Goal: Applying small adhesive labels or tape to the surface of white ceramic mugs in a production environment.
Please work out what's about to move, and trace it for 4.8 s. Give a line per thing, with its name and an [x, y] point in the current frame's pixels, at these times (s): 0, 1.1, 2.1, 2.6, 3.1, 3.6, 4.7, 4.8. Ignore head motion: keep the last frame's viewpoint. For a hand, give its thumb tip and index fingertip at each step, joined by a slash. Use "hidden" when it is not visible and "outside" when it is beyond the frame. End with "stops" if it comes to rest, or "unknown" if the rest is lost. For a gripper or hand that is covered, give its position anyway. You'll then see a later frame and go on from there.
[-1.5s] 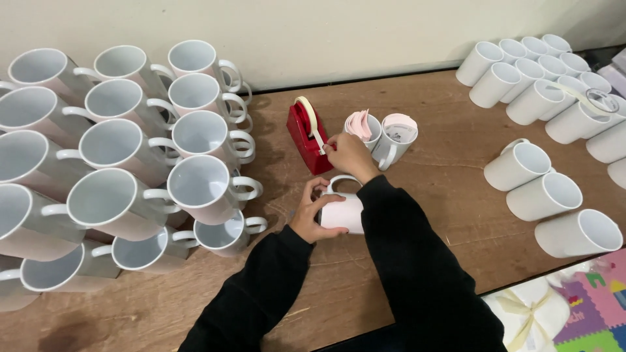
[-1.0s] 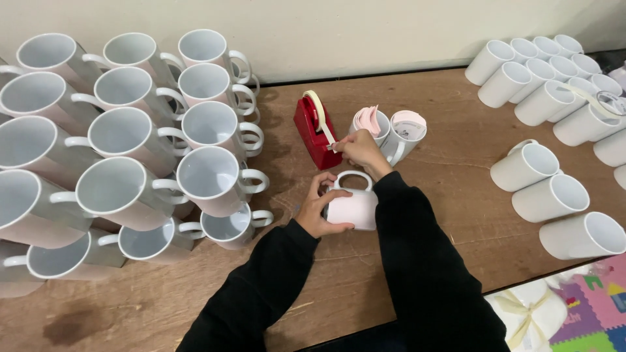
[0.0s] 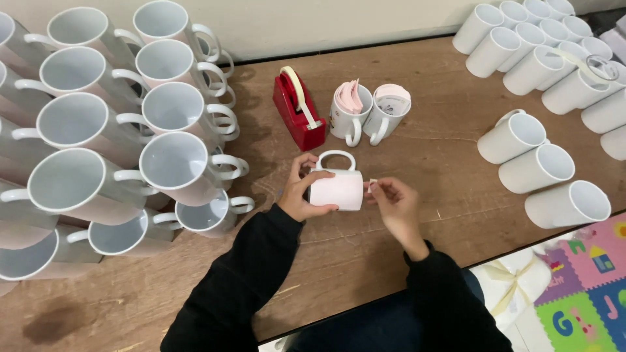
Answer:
small piece of tape: [372, 184] [335, 176] hidden hidden hidden hidden hidden hidden
small piece of tape: hidden hidden hidden hidden hidden hidden [350, 167] [349, 185]
left hand: [339, 207]/[332, 174] [337, 209]/[331, 176] [338, 209]/[323, 163] [336, 188]/[330, 189] stops
right hand: [373, 185]/[370, 187] [339, 179]/[350, 161] [334, 193]/[337, 175] [332, 179]/[344, 161] [353, 202]/[354, 157] [310, 122]/[309, 122] [351, 170]/[349, 163] [349, 188]/[348, 182]

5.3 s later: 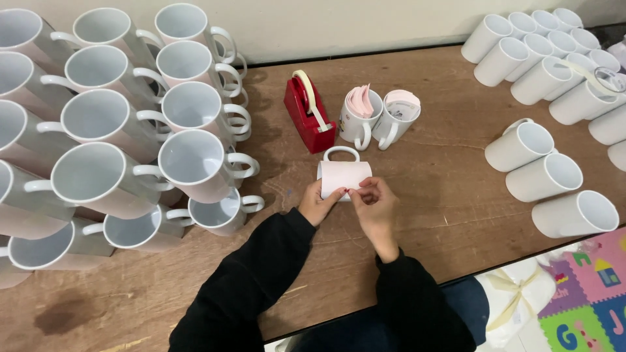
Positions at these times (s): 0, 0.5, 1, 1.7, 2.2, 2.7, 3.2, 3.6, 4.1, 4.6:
white ceramic mug: [344, 180] [346, 179] [347, 182] [347, 197] [359, 190] [363, 197] [358, 195] [351, 197] [363, 198] [366, 198]
pink transfer paper sheet: hidden hidden hidden hidden hidden [407, 95] [412, 90] [377, 159] [363, 183] [366, 191]
left hand: [346, 188]/[343, 187] [345, 185]/[344, 185] [345, 194]/[341, 191] [347, 177]/[336, 181] [353, 199]/[350, 188] [357, 213]/[358, 203] [351, 211]/[352, 199] [330, 193]/[345, 191] [355, 190]/[356, 197] [365, 196]/[358, 176]
right hand: [351, 193]/[360, 188] [347, 180]/[355, 170] [344, 206]/[367, 164] [359, 220]/[367, 169] [375, 219]/[373, 176] [418, 106]/[421, 98] [427, 89]/[425, 82] [384, 167]/[378, 162] [376, 192]/[381, 164] [380, 194]/[380, 168]

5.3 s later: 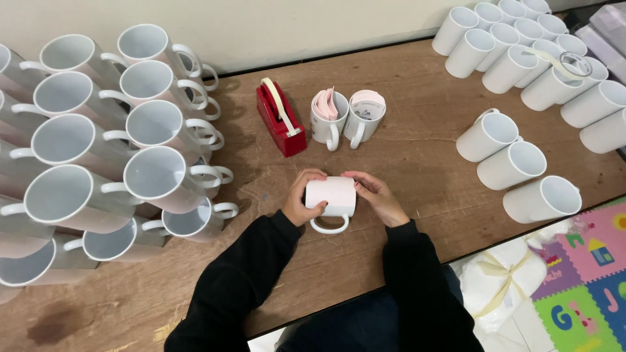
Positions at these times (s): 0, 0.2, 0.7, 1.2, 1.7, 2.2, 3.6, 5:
white ceramic mug: [331, 198] [331, 199] [314, 199] [316, 197] [329, 198] stops
pink transfer paper sheet: [331, 192] [331, 193] [313, 193] [315, 191] [329, 191] stops
small piece of tape: hidden hidden hidden [297, 139] [329, 129] [359, 179] hidden hidden
right hand: [353, 182]/[344, 171] [354, 168]/[349, 155] [296, 127]/[294, 125] [297, 141]/[297, 139] [329, 128]/[328, 124] [360, 180]/[360, 179] [332, 177]/[334, 160] [340, 179]/[329, 164]

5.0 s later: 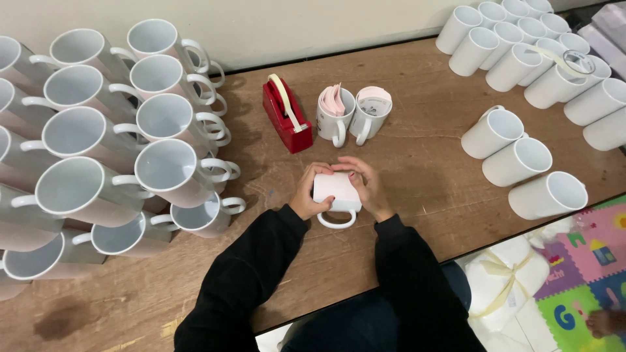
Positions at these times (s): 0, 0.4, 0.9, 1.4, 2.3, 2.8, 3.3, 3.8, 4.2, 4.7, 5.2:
white ceramic mug: [336, 194] [338, 195] [338, 195] [338, 194] [320, 192] [322, 192] [336, 192] stops
pink transfer paper sheet: [335, 187] [338, 187] [338, 188] [338, 188] [320, 187] [322, 186] [336, 186] stops
small piece of tape: hidden hidden hidden hidden hidden [302, 133] [347, 143] [338, 202] [336, 201] hidden hidden
right hand: [349, 172]/[336, 158] [381, 158]/[345, 154] [383, 158]/[361, 159] [380, 159]/[368, 161] [294, 126]/[293, 126] [303, 138]/[302, 139] [344, 143]/[346, 139] [338, 201]/[349, 197] [337, 190]/[351, 180] [330, 212]/[346, 175] [323, 240]/[326, 224]

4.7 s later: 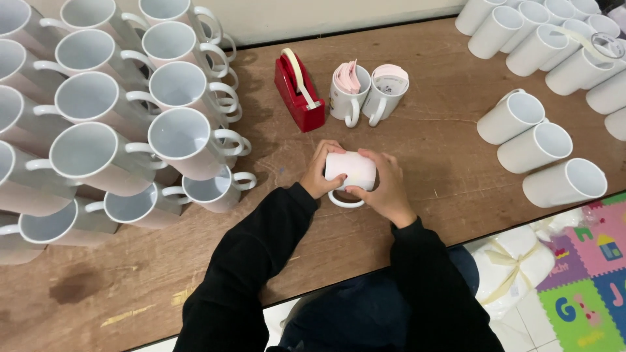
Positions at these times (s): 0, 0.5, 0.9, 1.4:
white ceramic mug: [350, 174] [350, 173] [356, 162] [273, 29]
pink transfer paper sheet: [350, 168] [350, 168] [359, 155] [273, 49]
left hand: [346, 175]/[342, 153] [344, 171]/[338, 148] [352, 151]/[333, 134] [326, 116]/[283, 94]
right hand: [344, 190]/[361, 153] [336, 217]/[339, 202] [353, 186]/[361, 183] [299, 2]/[315, 38]

